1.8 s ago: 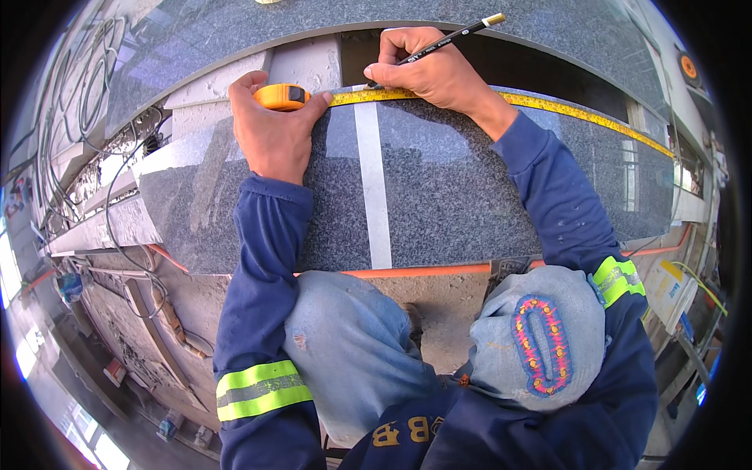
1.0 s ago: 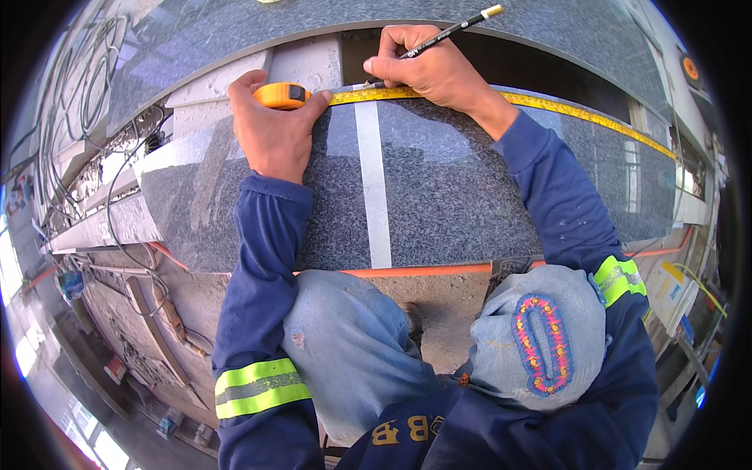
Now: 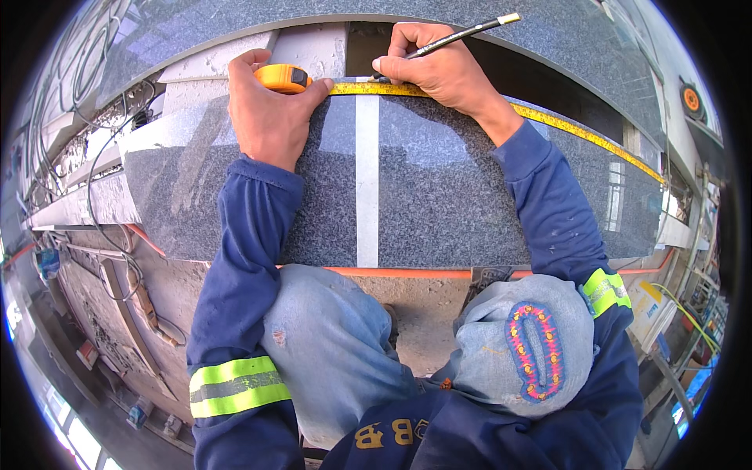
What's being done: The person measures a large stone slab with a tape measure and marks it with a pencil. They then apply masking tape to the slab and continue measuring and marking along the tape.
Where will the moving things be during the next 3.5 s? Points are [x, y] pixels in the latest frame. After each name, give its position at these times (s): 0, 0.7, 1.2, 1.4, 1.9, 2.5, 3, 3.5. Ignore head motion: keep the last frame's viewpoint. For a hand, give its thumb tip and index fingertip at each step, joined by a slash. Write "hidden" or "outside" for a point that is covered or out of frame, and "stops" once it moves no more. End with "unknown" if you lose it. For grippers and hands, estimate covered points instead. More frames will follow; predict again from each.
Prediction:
orange tape measure: [282, 79] [280, 78] [268, 79] [266, 66] [293, 172] [273, 207] [269, 227] [278, 228]
black pencil: [447, 41] [443, 39] [520, 130] [541, 130] [532, 213] [515, 238] [502, 238] [478, 238]
left hand: [328, 83]/[264, 61] [326, 81]/[261, 60] [295, 73]/[249, 57] [283, 73]/[247, 63] [284, 155]/[253, 148] [264, 186]/[235, 177] [287, 210]/[249, 202] [307, 221]/[267, 214]
right hand: [374, 64]/[397, 71] [372, 62]/[393, 70] [497, 92]/[502, 81] [529, 105]/[534, 94] [528, 186]/[532, 180] [514, 212]/[516, 205] [542, 229]/[549, 224] [430, 210]/[424, 196]

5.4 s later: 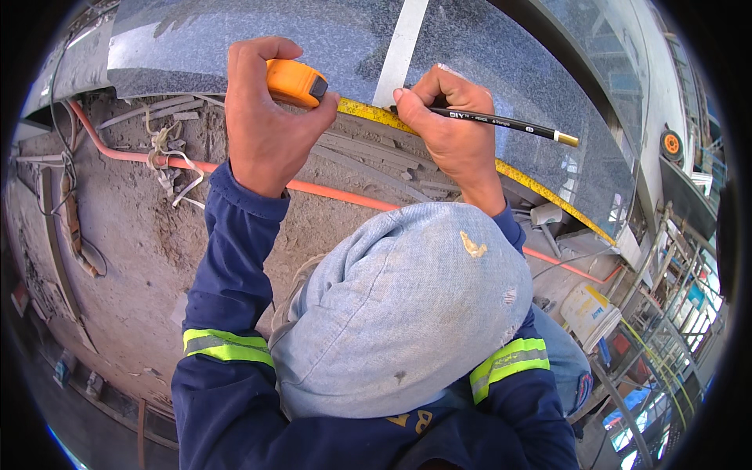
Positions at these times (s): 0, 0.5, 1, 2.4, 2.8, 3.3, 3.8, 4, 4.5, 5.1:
orange tape measure: hidden [294, 81] [292, 80] [363, 19] [588, 109] [573, 262] [510, 280] stops
black pencil: [488, 120] [484, 119] [511, 115] hidden [602, 265] [550, 298] [563, 272] [566, 264] [571, 176] [537, 135]
narrow grey stone strip: hidden hidden hidden hidden hidden hidden hidden hidden [347, 47] [387, 95]
right hand: [397, 97]/[415, 114] [395, 94]/[416, 111] [455, 78]/[455, 72] [567, 210]/[570, 203] [622, 242]/[630, 241] [562, 279]/[569, 273] [515, 270]/[515, 275] [577, 251]/[576, 252] [559, 141]/[568, 131] [525, 108]/[540, 97]

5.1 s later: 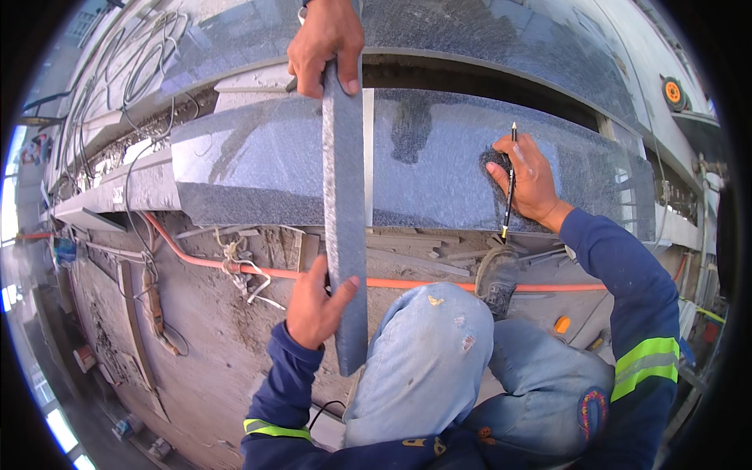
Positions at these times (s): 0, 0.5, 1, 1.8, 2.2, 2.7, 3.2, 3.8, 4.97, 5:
narrow grey stone strip: [345, 217] [352, 238] [367, 240] [335, 214] [344, 226] [350, 222] [358, 241] stops
left hand: [353, 279]/[340, 264] [350, 324]/[335, 308] [346, 278]/[344, 253] [320, 276]/[331, 265] [309, 295]/[322, 281] [316, 290]/[326, 276] [338, 260]/[338, 249] [338, 262]/[339, 247] stops

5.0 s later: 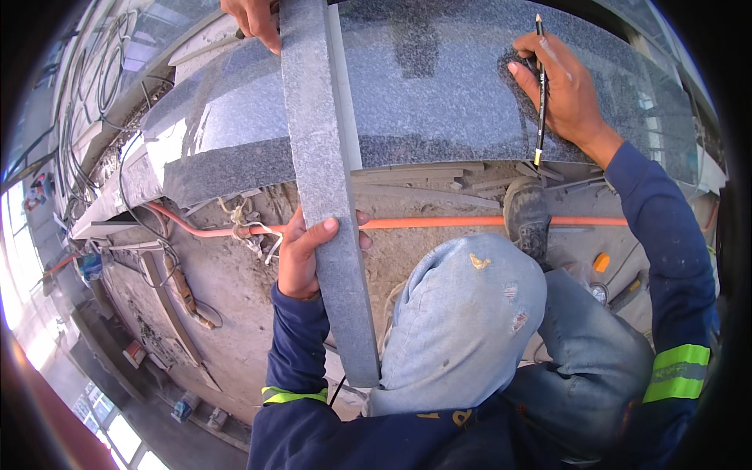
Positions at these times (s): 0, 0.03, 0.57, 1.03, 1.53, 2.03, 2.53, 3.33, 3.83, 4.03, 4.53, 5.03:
black pencil: [543, 90] [543, 90] [548, 86] outside outside outside outside outside [429, 177] [455, 167] outside [501, 79]
narrow grey stone strip: [325, 197] [326, 197] [324, 192] [328, 190] [331, 190] [332, 189] [333, 189] [335, 191] [335, 193] [335, 191] [334, 195] [371, 205]
left hand: [332, 220]/[337, 198] [331, 220]/[337, 198] [332, 214]/[335, 189] [337, 213]/[332, 181] [339, 210]/[330, 177] [341, 212]/[332, 178] [343, 212]/[334, 177] [344, 211]/[334, 177] [341, 206]/[332, 172] [341, 209]/[333, 175] [343, 212]/[333, 175] [355, 201]/[353, 170]
right hand: [515, 66]/[518, 46] [515, 66]/[518, 46] [513, 56]/[512, 37] outside outside outside outside outside [361, 154]/[378, 157] [370, 153]/[384, 153] outside [424, 72]/[425, 75]

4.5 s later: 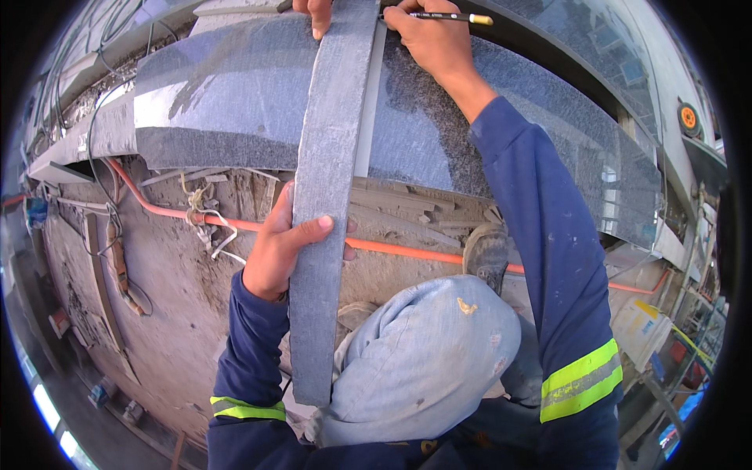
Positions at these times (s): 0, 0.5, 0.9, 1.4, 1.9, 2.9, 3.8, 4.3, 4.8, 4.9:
black pencil: [437, 16] [521, 133] [548, 137] [642, 206] [646, 291] [588, 300] [644, 221] [652, 219] [644, 219] [640, 220]
large polished stone slab with tape stripe: [447, 115] [447, 115] [447, 115] [447, 115] [447, 115] [447, 115] [447, 115] [479, 112] [517, 132] [514, 137]
narrow grey stone strip: [321, 202] [355, 219] [315, 208] [223, 311] [245, 252] stops
left hand: [332, 220]/[323, 182] [347, 212]/[344, 182] [301, 241]/[294, 206] [182, 337]/[174, 326] [204, 264]/[204, 251] [332, 171]/[345, 143] [176, 97]/[141, 88] [143, 119]/[139, 153] [129, 123]/[127, 139] [122, 126]/[120, 140]
right hand: [388, 7]/[399, 15] [453, 108]/[450, 110] [508, 106]/[496, 95] [632, 167]/[623, 151] [648, 258]/[646, 243] [599, 278]/[592, 271] [647, 207]/[652, 216] [649, 210]/[652, 218] [642, 211]/[647, 223] [642, 211]/[648, 222]

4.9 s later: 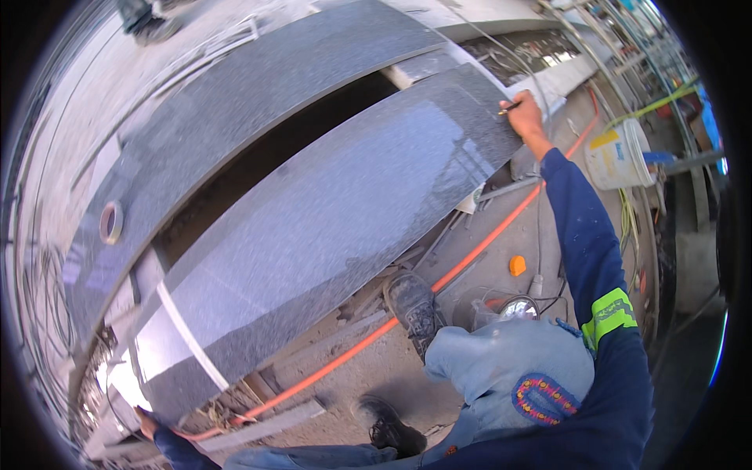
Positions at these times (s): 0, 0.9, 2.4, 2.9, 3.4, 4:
black pencil: [510, 108] [542, 111] hidden hidden [555, 150] [362, 226]
large polished stone slab with tape stripe: [317, 229] [259, 273] [266, 276] [297, 244] [366, 199] [366, 199]
left hand: [133, 402]/[140, 409] [146, 408]/[159, 416] [155, 415]/[163, 422] [140, 402]/[148, 412] [92, 374]/[95, 375] [370, 264]/[373, 259]
right hand: [502, 101]/[517, 100] [530, 110]/[531, 127] [529, 124]/[525, 128] [508, 128]/[512, 129] [557, 137]/[561, 133] [457, 233]/[458, 203]

